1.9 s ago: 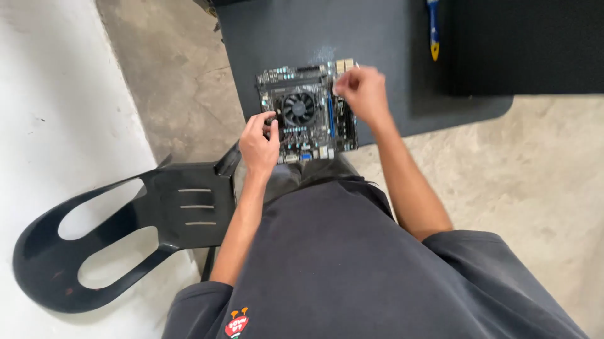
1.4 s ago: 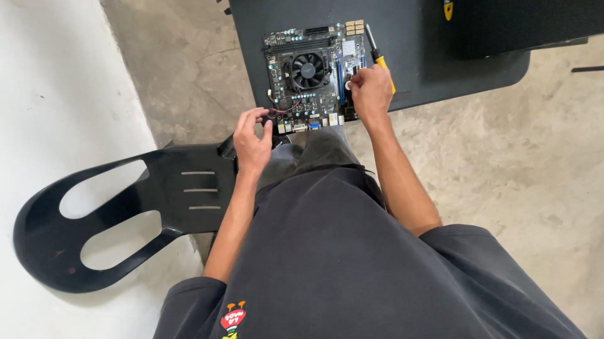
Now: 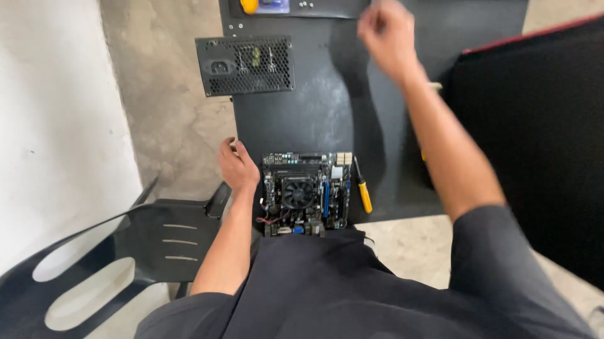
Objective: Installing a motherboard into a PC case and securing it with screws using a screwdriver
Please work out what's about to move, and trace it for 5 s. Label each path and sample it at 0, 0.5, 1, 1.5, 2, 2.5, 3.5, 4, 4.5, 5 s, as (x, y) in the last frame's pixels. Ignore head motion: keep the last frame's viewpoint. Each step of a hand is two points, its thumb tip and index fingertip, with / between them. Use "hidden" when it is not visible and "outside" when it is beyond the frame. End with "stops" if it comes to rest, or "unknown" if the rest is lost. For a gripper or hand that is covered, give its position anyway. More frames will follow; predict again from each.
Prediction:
green RAM stick: hidden hidden hidden (332, 156) (290, 187) (293, 174) (294, 175) (295, 173) stops
left hand: (236, 144)/(232, 141) (236, 142)/(236, 143) (239, 139)/(240, 144) (250, 167)/(251, 155) (263, 187)/(260, 188) (271, 174)/(271, 176) (270, 169)/(268, 175) (273, 168)/(270, 173) (275, 167)/(271, 172) (270, 168)/(268, 168)

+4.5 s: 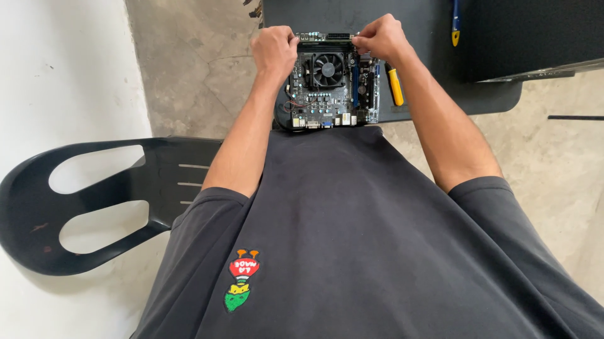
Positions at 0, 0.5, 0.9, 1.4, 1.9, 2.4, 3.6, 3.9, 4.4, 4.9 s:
left hand: (299, 37)/(294, 45) (293, 42)/(291, 43) (302, 34)/(276, 35) (299, 36)/(279, 42) (299, 38)/(286, 54) (275, 59)/(271, 69) (285, 66)/(284, 70) (288, 51)/(289, 50) (291, 55)/(294, 55) (294, 48)/(293, 53)
right hand: (351, 39)/(356, 42) (347, 39)/(356, 43) (346, 38)/(357, 47) (342, 41)/(355, 52) (341, 42)/(354, 49) (377, 74)/(381, 77) (369, 104)/(377, 93) stops

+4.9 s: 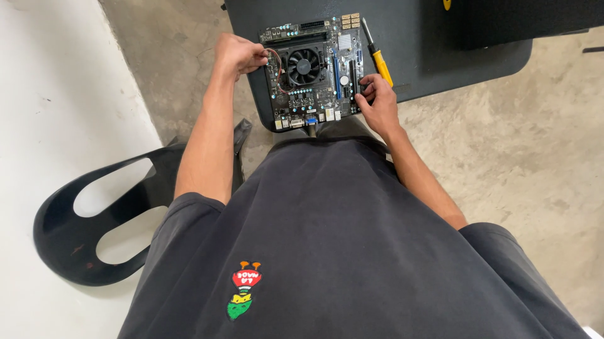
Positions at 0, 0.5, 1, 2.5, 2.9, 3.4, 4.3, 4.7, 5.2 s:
motherboard with CPU fan: (312, 72) (312, 72) (312, 72) (312, 72) (312, 72) (312, 72) (312, 72) (314, 74) (323, 50)
left hand: (264, 48)/(264, 53) (266, 50)/(266, 56) (266, 49)/(266, 57) (256, 59)/(250, 58) (254, 58)/(259, 54) (263, 49)/(265, 49) (260, 49)/(260, 56) (268, 98)/(267, 91) (284, 87)/(277, 73)
right hand: (358, 94)/(361, 84) (358, 96)/(362, 86) (358, 95)/(361, 90) (279, 45)/(275, 41) (266, 49)/(263, 49) (265, 46)/(270, 44) (271, 43)/(273, 43) (354, 91)/(367, 70) (366, 71)/(384, 41)

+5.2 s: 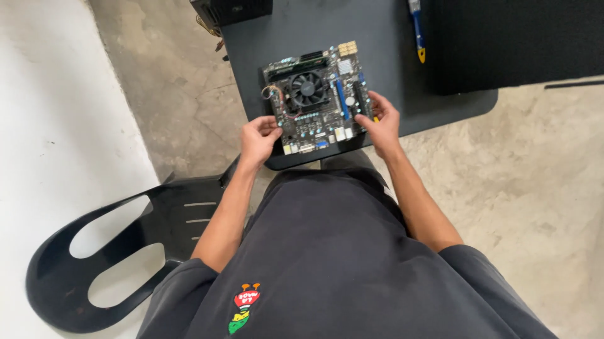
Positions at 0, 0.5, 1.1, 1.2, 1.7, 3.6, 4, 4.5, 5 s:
motherboard with CPU fan: (316, 98) outside (354, 7) (354, 7) (354, 7) (354, 7) hidden hidden hidden
yellow-handled screwdriver: (376, 119) (376, 119) (376, 119) (376, 119) (283, 85) (272, 76) stops
blue-handled paintbrush: (417, 24) (417, 24) (417, 24) (418, 13) (325, 102) (302, 68) stops
black PC case: (524, 42) (524, 42) (524, 42) (524, 42) (524, 42) (475, 51) (463, 87) (436, 86) (445, 94)
left hand: (281, 129)/(275, 117) (309, 28)/(304, 19) (311, 46)/(308, 37) (351, 92)/(362, 70) (290, 94)/(288, 80) (555, 63)/(521, 29) (415, 122)/(400, 109) (359, 128)/(353, 107) (374, 132)/(357, 105)
right hand: (355, 115)/(369, 89) (388, 12)/outside (388, 40)/(404, 15) (405, 55)/(413, 30) (340, 135)/(342, 129) (542, 87)/(544, 73) (575, 122)/(580, 103) (537, 132)/(553, 110) (450, 83)/(474, 50)

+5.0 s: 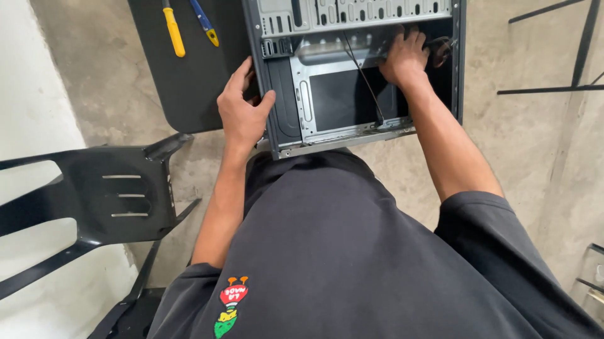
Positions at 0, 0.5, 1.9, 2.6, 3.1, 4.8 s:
left hand: (269, 91)/(250, 57) (335, 94)/(337, 76) (359, 58)/(346, 65) (346, 45)/(353, 61) (328, 39)/(328, 34) outside
right hand: (380, 61)/(402, 26) (385, 68)/(388, 78) outside (373, 58)/(369, 61) (360, 76)/(370, 34) outside

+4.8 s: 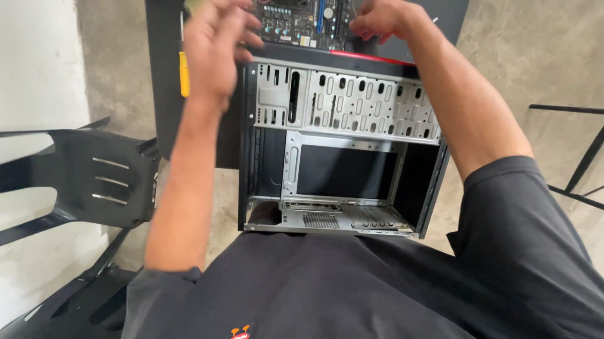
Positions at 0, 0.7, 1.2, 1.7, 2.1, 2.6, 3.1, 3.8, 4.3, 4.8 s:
motherboard with CPU fan: (302, 17) (297, 5) (313, 3) (330, 30) (356, 177) (346, 199) (338, 167) (332, 158) stops
left hand: (256, 23)/(265, 20) (238, 8)/outside outside (250, 11)/outside (292, 162)/(294, 138) (299, 192)/(299, 172) (291, 167)/(295, 151) (278, 163)/(284, 157) (275, 167)/(282, 161) (290, 158)/(285, 153)
right hand: (355, 21)/(357, 28) (334, 5)/outside unknown

